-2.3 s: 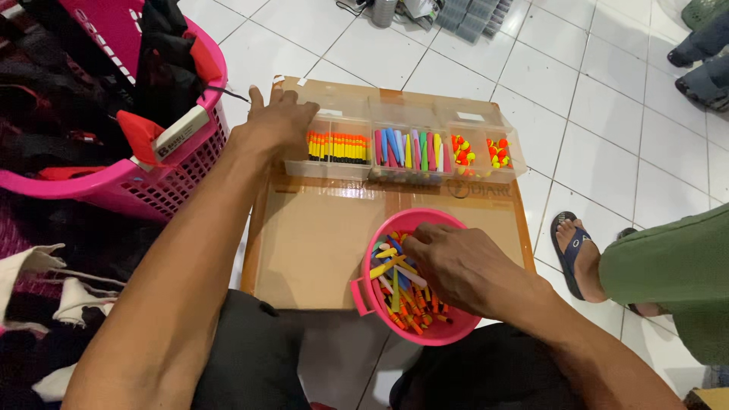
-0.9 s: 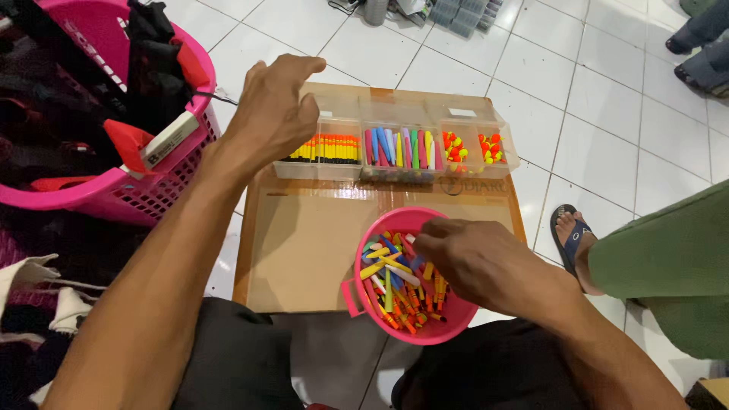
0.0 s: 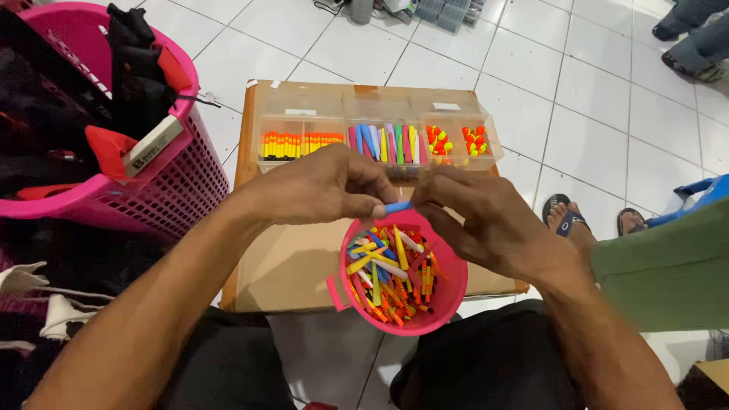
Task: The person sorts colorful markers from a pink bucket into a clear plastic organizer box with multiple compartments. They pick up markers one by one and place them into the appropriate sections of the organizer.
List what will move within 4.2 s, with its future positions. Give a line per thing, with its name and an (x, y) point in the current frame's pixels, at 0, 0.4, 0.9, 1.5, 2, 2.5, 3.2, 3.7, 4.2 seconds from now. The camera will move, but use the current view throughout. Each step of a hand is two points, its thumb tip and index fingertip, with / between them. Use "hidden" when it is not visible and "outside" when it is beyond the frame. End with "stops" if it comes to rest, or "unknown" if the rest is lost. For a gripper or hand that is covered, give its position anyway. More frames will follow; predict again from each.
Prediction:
blue marker: (395, 208) (413, 164) (405, 130) (402, 134) (380, 131) (376, 135) (356, 146) (350, 143) (349, 145)
left hand: (383, 211)/(393, 218) (408, 164)/(411, 162) (388, 132)/(392, 136) (321, 123)/(329, 125) (308, 123)/(316, 128) (314, 131)/(321, 136) (308, 126)/(316, 133) (311, 128)/(317, 136) (318, 139)/(322, 145)
right hand: (418, 210)/(421, 211) (430, 169)/(433, 164) (415, 130)/(411, 120) (410, 113)/(412, 107) (389, 120)/(390, 121) (400, 123)/(384, 122) (357, 117)/(352, 125) (358, 116)/(356, 127) (412, 239)/(396, 238)

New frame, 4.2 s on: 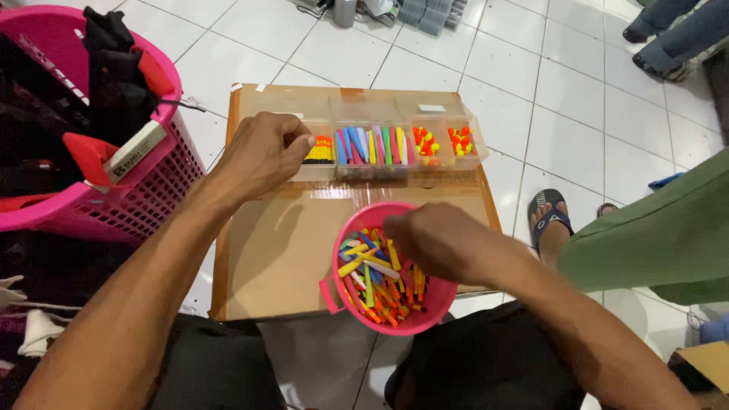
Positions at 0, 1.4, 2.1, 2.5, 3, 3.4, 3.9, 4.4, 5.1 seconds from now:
yellow marker: (393, 254) (388, 131) (372, 134) (371, 133) (368, 137) (366, 146) stops
right hand: (404, 240)/(388, 239) (394, 138)/(389, 135) (381, 134)/(379, 124) (380, 138)/(376, 127) (380, 134)/(374, 132) (381, 131)/(368, 133) (395, 144)/(373, 147) (382, 143)/(374, 146) (377, 267)/(375, 257)

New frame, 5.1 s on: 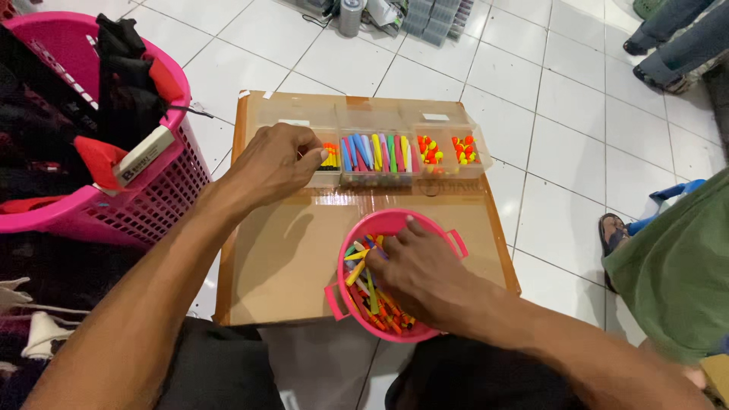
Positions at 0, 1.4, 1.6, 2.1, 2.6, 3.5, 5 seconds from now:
white marker: hidden hidden (406, 255) (392, 189) (398, 141) (386, 154) (352, 157)
left hand: (318, 157)/(320, 162) (319, 160)/(321, 165) (320, 159)/(323, 165) (377, 205)/(386, 202) (386, 166)/(389, 157) (326, 136)/(336, 139) (318, 137)/(326, 138)
right hand: (382, 273)/(380, 263) (397, 276)/(376, 263) (397, 248)/(396, 249) (397, 188)/(393, 174) (407, 145)/(400, 133) (384, 151)/(389, 140) (355, 140)/(353, 149)

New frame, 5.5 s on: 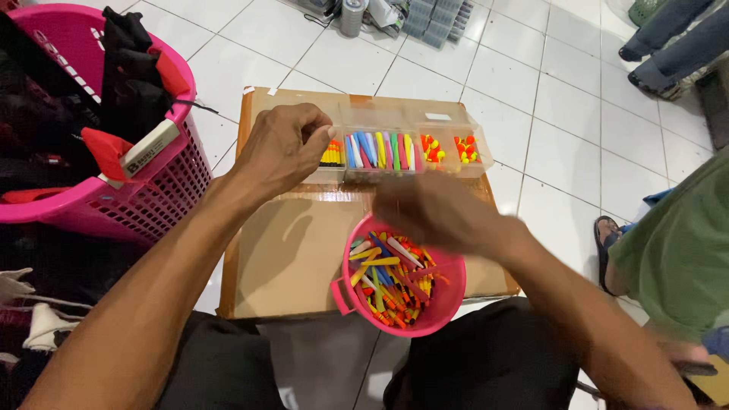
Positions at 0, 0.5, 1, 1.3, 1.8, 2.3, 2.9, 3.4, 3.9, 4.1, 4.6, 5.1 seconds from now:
yellow marker: (382, 262) (398, 239) (419, 210) (407, 203) (439, 146) (425, 139) (392, 140) (405, 131) (393, 142) (393, 139) (391, 134) (395, 145)
left hand: (326, 130)/(334, 133) (329, 140)/(333, 143) (387, 207)/(400, 205) (376, 200)/(385, 209) (338, 143)/(346, 149) (332, 149)/(335, 160) (328, 147)/(333, 157) (332, 147)/(335, 156) (332, 148)/(336, 158) (332, 151)/(333, 163) stops
right hand: (385, 212)/(381, 224) (384, 283)/(364, 267) (403, 221)/(398, 202) (402, 204)/(396, 191) (445, 155)/(447, 147) (426, 153)/(428, 149) (394, 149)/(397, 149) (405, 142)/(407, 136) (415, 133)/(405, 135) (409, 143)/(400, 146) (400, 144)/(397, 145) (406, 128)/(398, 122)

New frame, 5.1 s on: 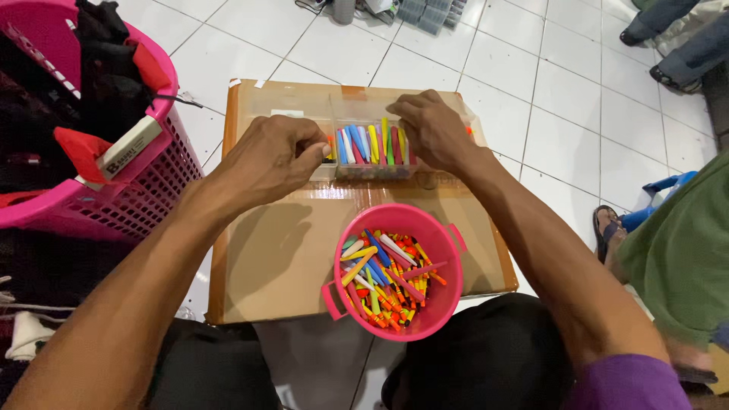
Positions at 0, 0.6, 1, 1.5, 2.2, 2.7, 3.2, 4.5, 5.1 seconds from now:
yellow marker: (355, 270) (355, 270) (355, 270) (355, 270) (357, 275) (369, 237) (375, 217) (442, 145) (440, 144)
left hand: (319, 148)/(319, 164) (321, 147)/(319, 165) (319, 149)/(316, 165) (323, 153)/(317, 169) (320, 154)/(316, 169) (331, 164)/(327, 176) (366, 212)/(374, 218) (319, 157)/(321, 164) (320, 155)/(322, 162)
right hand: (401, 121)/(392, 115) (396, 128)/(384, 134) (404, 129)/(388, 128) (376, 252)/(367, 250) (384, 266)/(369, 264) (402, 232)/(385, 235) (389, 223)/(374, 210) (439, 150)/(441, 133) (439, 144)/(441, 128)

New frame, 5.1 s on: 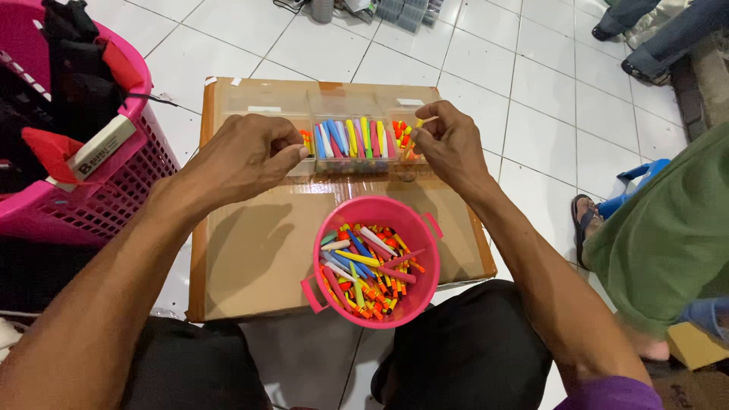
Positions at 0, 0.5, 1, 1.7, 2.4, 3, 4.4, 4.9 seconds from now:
yellow marker: (416, 134) (415, 129) (391, 131) (387, 137) stops
yellow marker: (359, 259) (359, 259) (359, 259) (359, 259) (359, 259) (359, 259) hidden (351, 231)
left hand: (296, 147)/(298, 154) (293, 151)/(297, 157) (291, 150)/(294, 159) (289, 147)/(295, 155) (296, 150)/(299, 157) (299, 154)/(301, 160) (322, 175)/(323, 182) (342, 205)/(349, 211)
right hand: (414, 134)/(416, 119) (415, 128)/(415, 115) (393, 125)/(392, 118) (391, 123)/(387, 123) (391, 288)/(380, 275) (390, 263)/(372, 250) (374, 247)/(358, 240) (369, 236)/(359, 233)

